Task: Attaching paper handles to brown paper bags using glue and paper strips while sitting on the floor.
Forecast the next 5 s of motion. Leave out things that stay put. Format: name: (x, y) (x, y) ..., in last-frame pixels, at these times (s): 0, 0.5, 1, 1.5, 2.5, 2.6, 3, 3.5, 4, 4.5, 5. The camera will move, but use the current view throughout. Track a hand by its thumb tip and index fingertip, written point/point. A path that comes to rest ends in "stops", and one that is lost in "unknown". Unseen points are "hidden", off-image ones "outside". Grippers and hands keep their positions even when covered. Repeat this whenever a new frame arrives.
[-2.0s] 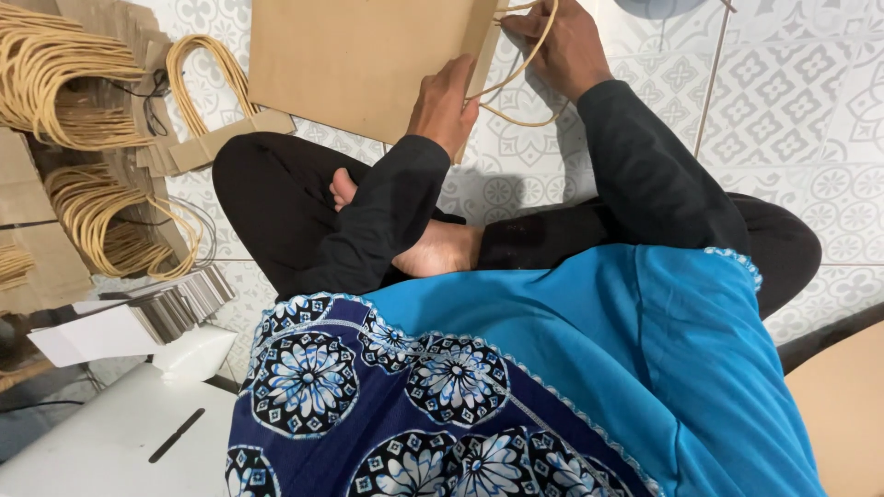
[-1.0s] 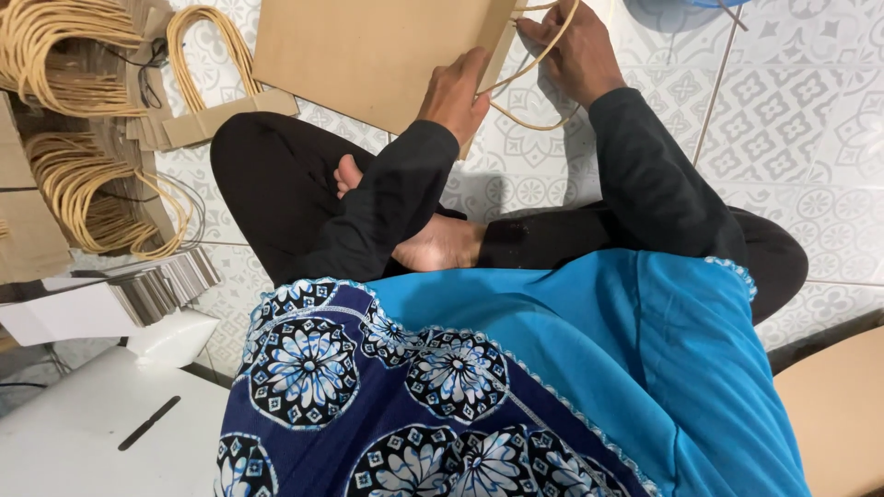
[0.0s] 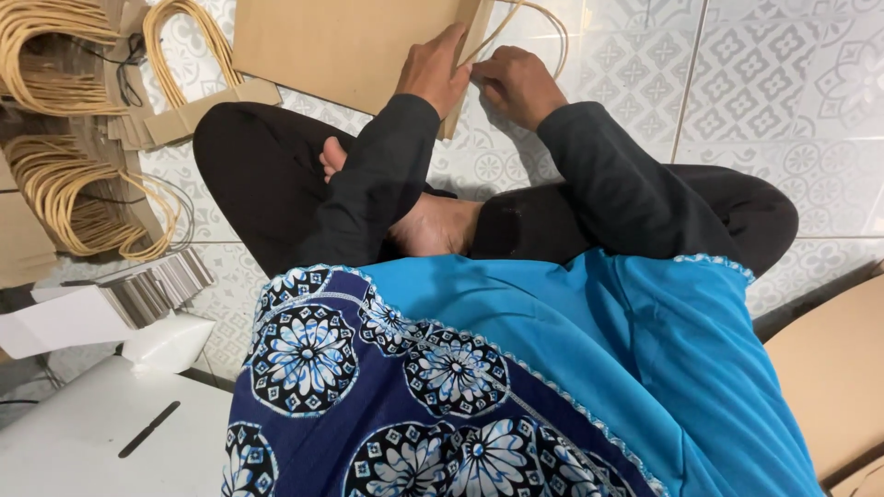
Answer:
brown paper bag: (356, 48) (357, 50) (355, 47) (355, 44) (357, 40) (360, 37) (361, 35) (357, 33) (355, 36) (358, 33) (364, 26)
twisted paper handle: (500, 28) (501, 28) (522, 43) (526, 39) (523, 42) (524, 37) (506, 32) (503, 30) (496, 28) (497, 25) (452, 10)
left hand: (462, 68)/(460, 28) (461, 69)/(461, 26) (448, 87)/(462, 33) (445, 95)/(470, 42) (444, 88)/(462, 43) (446, 88)/(463, 42) (442, 87)/(459, 32) (440, 88)/(458, 32) (438, 88)/(458, 33) (437, 90)/(457, 32) (421, 85)/(440, 24)
right hand: (491, 88)/(476, 75) (489, 86)/(476, 73) (499, 95)/(481, 75) (502, 83)/(484, 71) (483, 77)/(488, 63) (483, 55)/(486, 56) outside outside/(498, 2) outside outside outside

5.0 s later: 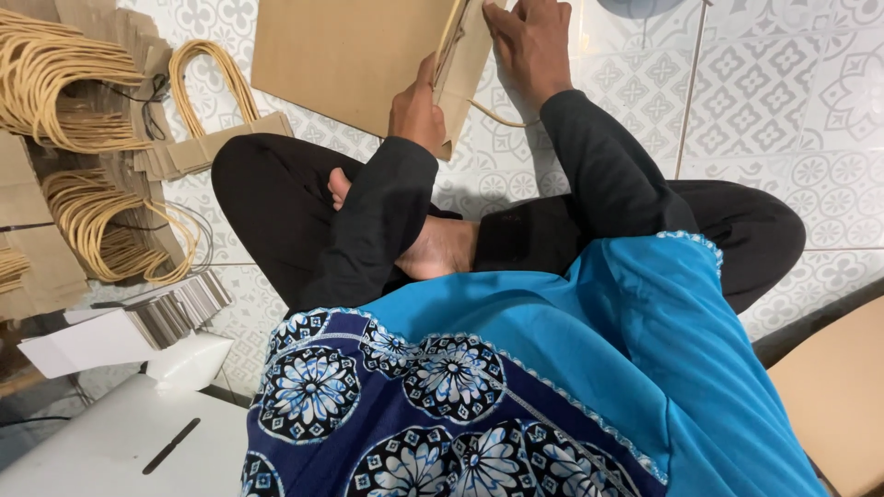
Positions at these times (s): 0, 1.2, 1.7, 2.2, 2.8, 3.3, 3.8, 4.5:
brown paper bag: (366, 61) (362, 65) (367, 69) (366, 67) (368, 73) (363, 84) (364, 95) (349, 93)
twisted paper handle: (449, 41) (509, 64) (513, 67) (508, 61) (523, 65) (518, 76) (522, 88) (511, 86)
left hand: (422, 112)/(438, 55) (438, 117)/(455, 69) (444, 110)/(458, 72) (438, 110)/(459, 70) (450, 114)/(457, 72) (453, 116)/(456, 73) (476, 95)/(456, 75) (471, 86)/(472, 38)
right hand: (488, 20)/(485, 9) (500, 36)/(510, 18) (489, 29)/(493, 16) (491, 22)/(496, 20) (544, 52)/(544, 29) (512, 134)/(501, 124) (557, 123)/(545, 102) (557, 79)/(558, 60)

